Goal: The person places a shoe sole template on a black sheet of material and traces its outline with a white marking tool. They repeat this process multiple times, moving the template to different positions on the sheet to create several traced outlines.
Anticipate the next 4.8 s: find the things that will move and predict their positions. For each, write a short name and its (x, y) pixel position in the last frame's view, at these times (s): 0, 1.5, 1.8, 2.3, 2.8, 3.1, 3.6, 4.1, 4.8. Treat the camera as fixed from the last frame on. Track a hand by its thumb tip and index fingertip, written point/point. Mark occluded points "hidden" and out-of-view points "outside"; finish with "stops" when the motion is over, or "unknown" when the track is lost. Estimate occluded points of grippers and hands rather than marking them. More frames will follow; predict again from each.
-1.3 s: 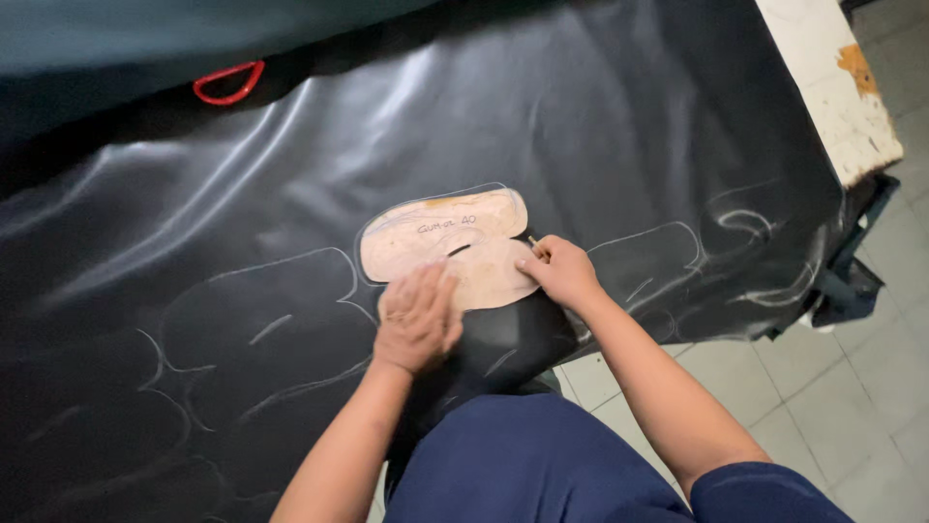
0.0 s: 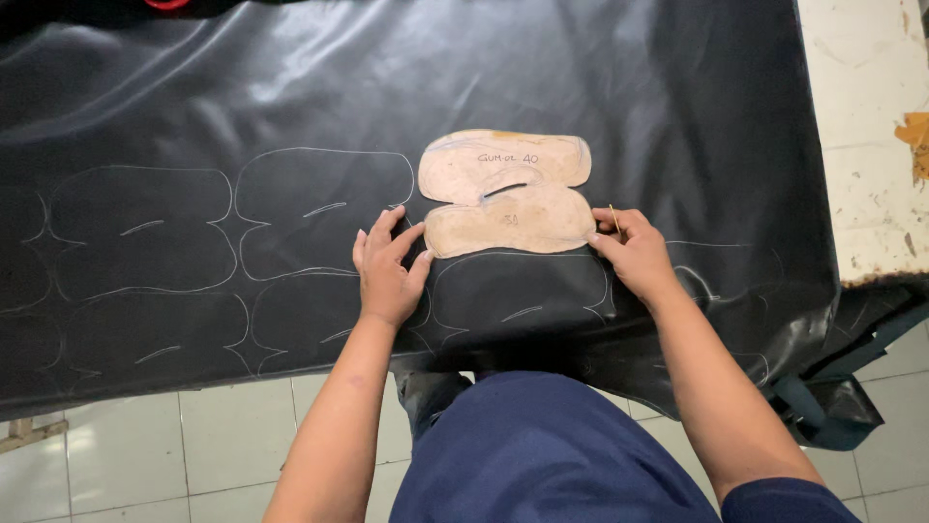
thin gold marking pen: (615, 221) hidden (426, 224) (462, 182) (441, 124) (550, 116) (600, 170) (622, 228) (465, 250)
left hand: (431, 257)/(422, 228) (534, 289)/(524, 237) (534, 290)/(520, 254) (532, 291)/(529, 240) (527, 293)/(531, 236) (526, 295)/(532, 236) (525, 296)/(532, 237) (524, 255)/(524, 239) (508, 197)/(520, 215)
right hand: (590, 237)/(595, 215) (480, 199)/(480, 197) (422, 228)/(423, 226) (457, 191)/(463, 188) (436, 129)/(441, 128) (543, 118)/(548, 116) (592, 171)/(594, 169) (614, 227)/(613, 226) (464, 267)/(459, 258)

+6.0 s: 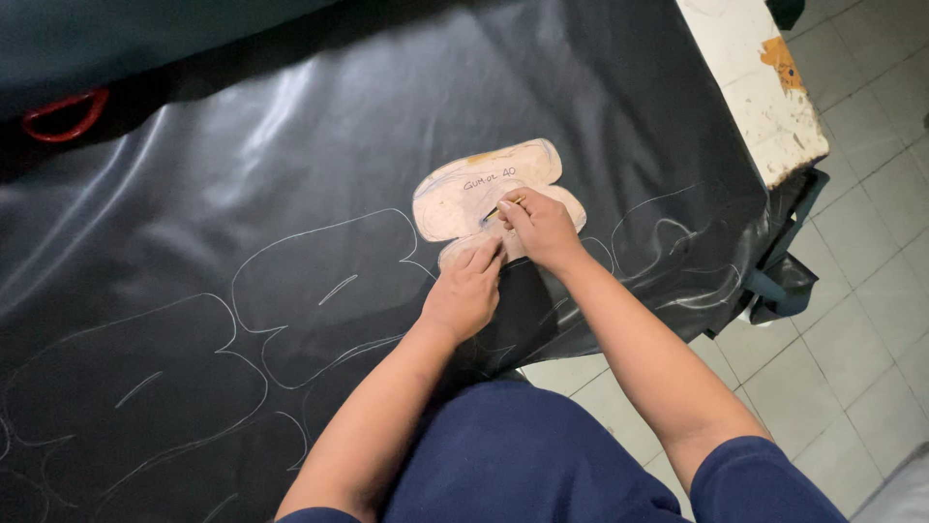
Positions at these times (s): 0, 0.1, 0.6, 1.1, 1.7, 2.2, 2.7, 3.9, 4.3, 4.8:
tan cardboard shoe template: (495, 205) (495, 205) (495, 205) (483, 213) (617, 151) stops
thin gold marking pen: (496, 211) (503, 205) (510, 206) hidden hidden hidden (683, 154) (701, 163) (698, 161) (645, 178)
left hand: (496, 283)/(502, 253) (496, 284)/(503, 253) (497, 290)/(501, 251) (484, 286)/(481, 247) (571, 260)/(550, 226) (570, 262)/(546, 226) (571, 233)/(554, 203) (580, 232)/(565, 209) (581, 231)/(565, 209) (624, 217)/(607, 193)
right hand: (505, 206)/(502, 208) (511, 201)/(511, 202) (508, 211)/(508, 210) (560, 215)/(558, 208) (699, 144)/(724, 124) (705, 148)/(728, 147) (667, 165)/(673, 153) (680, 175)/(679, 158) (678, 176)/(679, 160) (677, 149)/(678, 145)

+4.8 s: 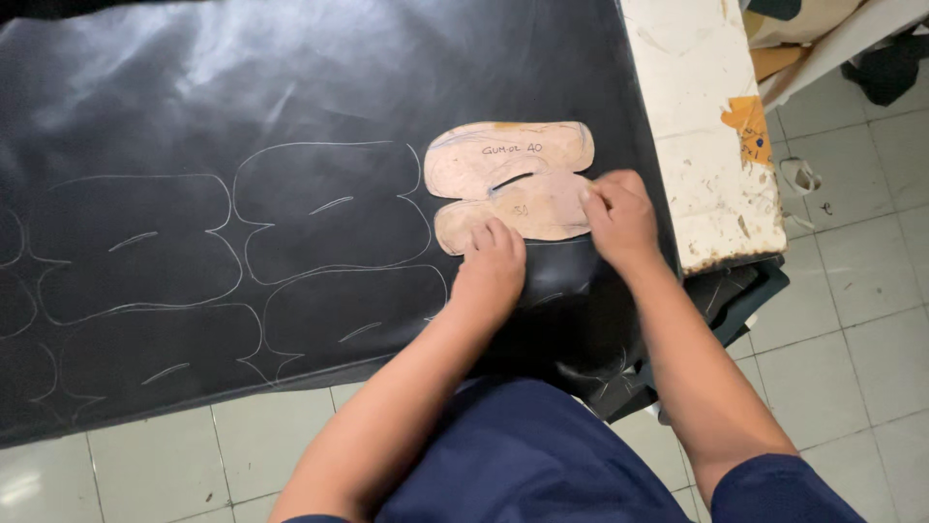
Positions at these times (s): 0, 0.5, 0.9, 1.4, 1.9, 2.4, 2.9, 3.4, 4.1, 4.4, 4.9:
thin gold marking pen: (539, 218) (439, 219) (441, 199) (427, 175) (489, 106) (615, 127) (598, 168) (595, 230) (469, 254) (486, 227) (514, 183)
left hand: (507, 256)/(498, 225) (520, 257)/(526, 223) (519, 259)/(518, 235) (511, 260)/(512, 234) (511, 260)/(513, 230) (508, 262)/(514, 227) (508, 262)/(513, 231) (513, 225)/(507, 224) (488, 193)/(502, 206) (486, 237)/(499, 228) (480, 243)/(501, 225)
right hand: (582, 196)/(587, 192) (432, 227)/(433, 225) (435, 204)/(439, 201) (425, 180)/(429, 178) (480, 111)/(482, 111) (606, 124)/(604, 123) (590, 168)/(588, 169) (588, 232)/(590, 228) (467, 260)/(458, 255) (535, 199)/(532, 199) (515, 177)/(512, 180)

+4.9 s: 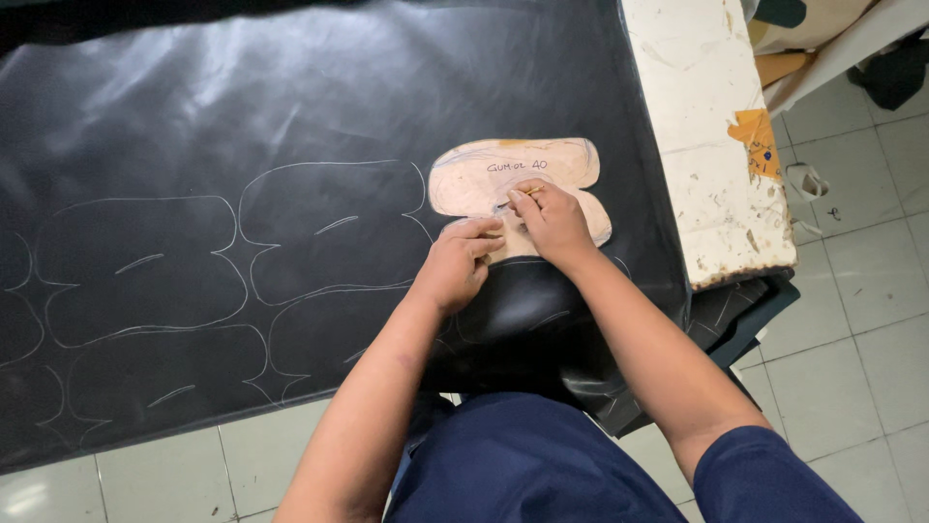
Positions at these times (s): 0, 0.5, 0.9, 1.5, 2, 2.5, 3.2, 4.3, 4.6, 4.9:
tan cardboard shoe template: (518, 200) (518, 200) (516, 202) (513, 194) (505, 190) (384, 221) (298, 253) (294, 257) (290, 285) (266, 298)
thin gold marking pen: (515, 200) (548, 174) (628, 199) (653, 303) (652, 267) (624, 190) (618, 178) (565, 214) (447, 188) (443, 188)
left hand: (482, 261)/(503, 243) (482, 261)/(502, 242) (477, 266)/(490, 247) (482, 267)/(472, 224) (470, 252)/(443, 207) (354, 291)/(330, 276) (280, 323)/(258, 312) (263, 334)/(242, 323) (264, 376)/(259, 359) (257, 392)/(246, 379)
right hand: (517, 195)/(514, 197) (542, 177)/(545, 178) (605, 205)/(593, 212) (669, 288)/(643, 289) (644, 263)/(636, 249) (617, 185)/(607, 176) (613, 169)/(603, 169) (554, 207)/(542, 206) (437, 187)/(426, 183) (437, 185)/(429, 184)

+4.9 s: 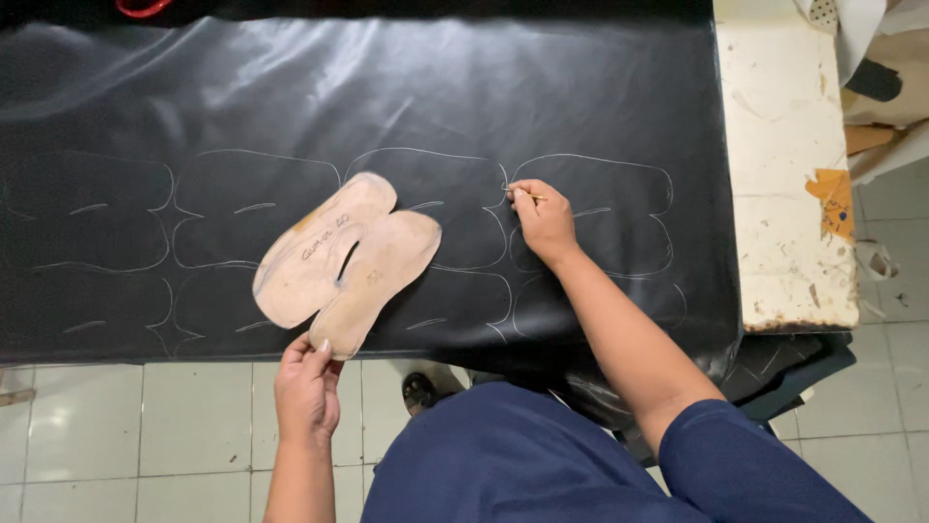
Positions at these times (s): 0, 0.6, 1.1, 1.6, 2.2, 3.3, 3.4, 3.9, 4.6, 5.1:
tan cardboard shoe template: (348, 263) (337, 270) (343, 270) (343, 280) (232, 283) (149, 223) (148, 223) (148, 223) (152, 226) (75, 217)
thin gold marking pen: (524, 195) (531, 245) (541, 307) (553, 313) (546, 305) (367, 244) (365, 246) (371, 193) (383, 296) (387, 320)
left hand: (325, 343)/(317, 331) (307, 342)/(303, 332) (309, 341)/(306, 329) (304, 349)/(303, 334) (214, 374)/(207, 359) (137, 302)/(135, 296) (132, 304)/(135, 298) (135, 301)/(137, 295) (141, 307)/(144, 301) (63, 302)/(60, 298)
right hand: (520, 191)/(511, 189) (522, 240)/(514, 235) (529, 303)/(522, 301) (542, 306)/(534, 307) (536, 298)/(531, 295) (355, 244)/(352, 239) (353, 244)/(350, 240) (362, 191)/(358, 186) (379, 292)/(375, 288) (378, 311)/(378, 303)

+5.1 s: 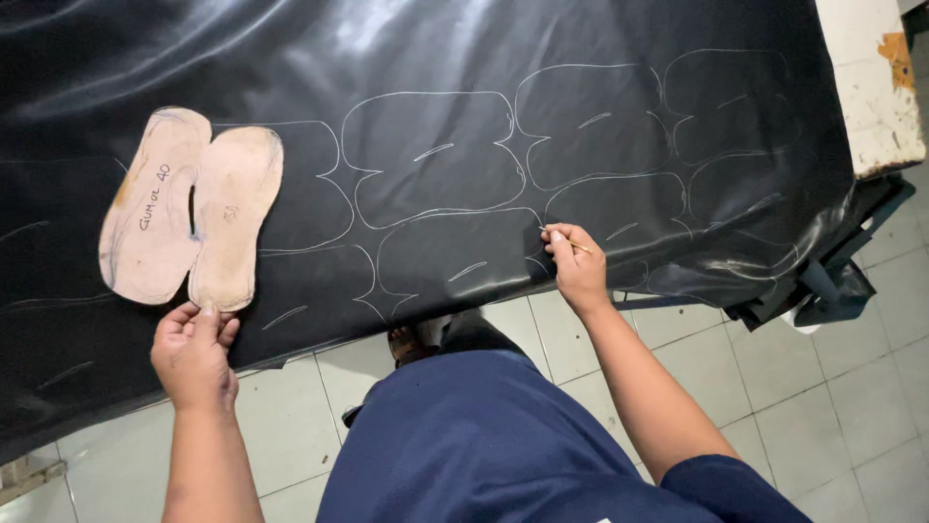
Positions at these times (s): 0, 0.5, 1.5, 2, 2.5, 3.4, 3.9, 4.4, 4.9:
tan cardboard shoe template: (193, 209) (102, 239) (78, 231) (79, 232) (75, 233) outside stops
thin gold marking pen: (566, 241) (532, 239) (392, 261) (382, 204) (359, 141) (169, 190) (143, 189) (170, 235) (218, 312)
left hand: (209, 307)/(199, 305) (184, 313)/(177, 309) (97, 331)/(90, 329) (96, 335)/(90, 328) (93, 333)/(87, 328) (18, 381)/(25, 374) (2, 386)/(12, 383) stops
right hand: (557, 234)/(548, 229) (523, 235)/(512, 233) (394, 260)/(389, 268) (372, 202)/(363, 201) (351, 135)/(342, 132) (154, 184)/(150, 183) (132, 178)/(126, 185) (153, 230)/(148, 228) (203, 310)/(201, 311)

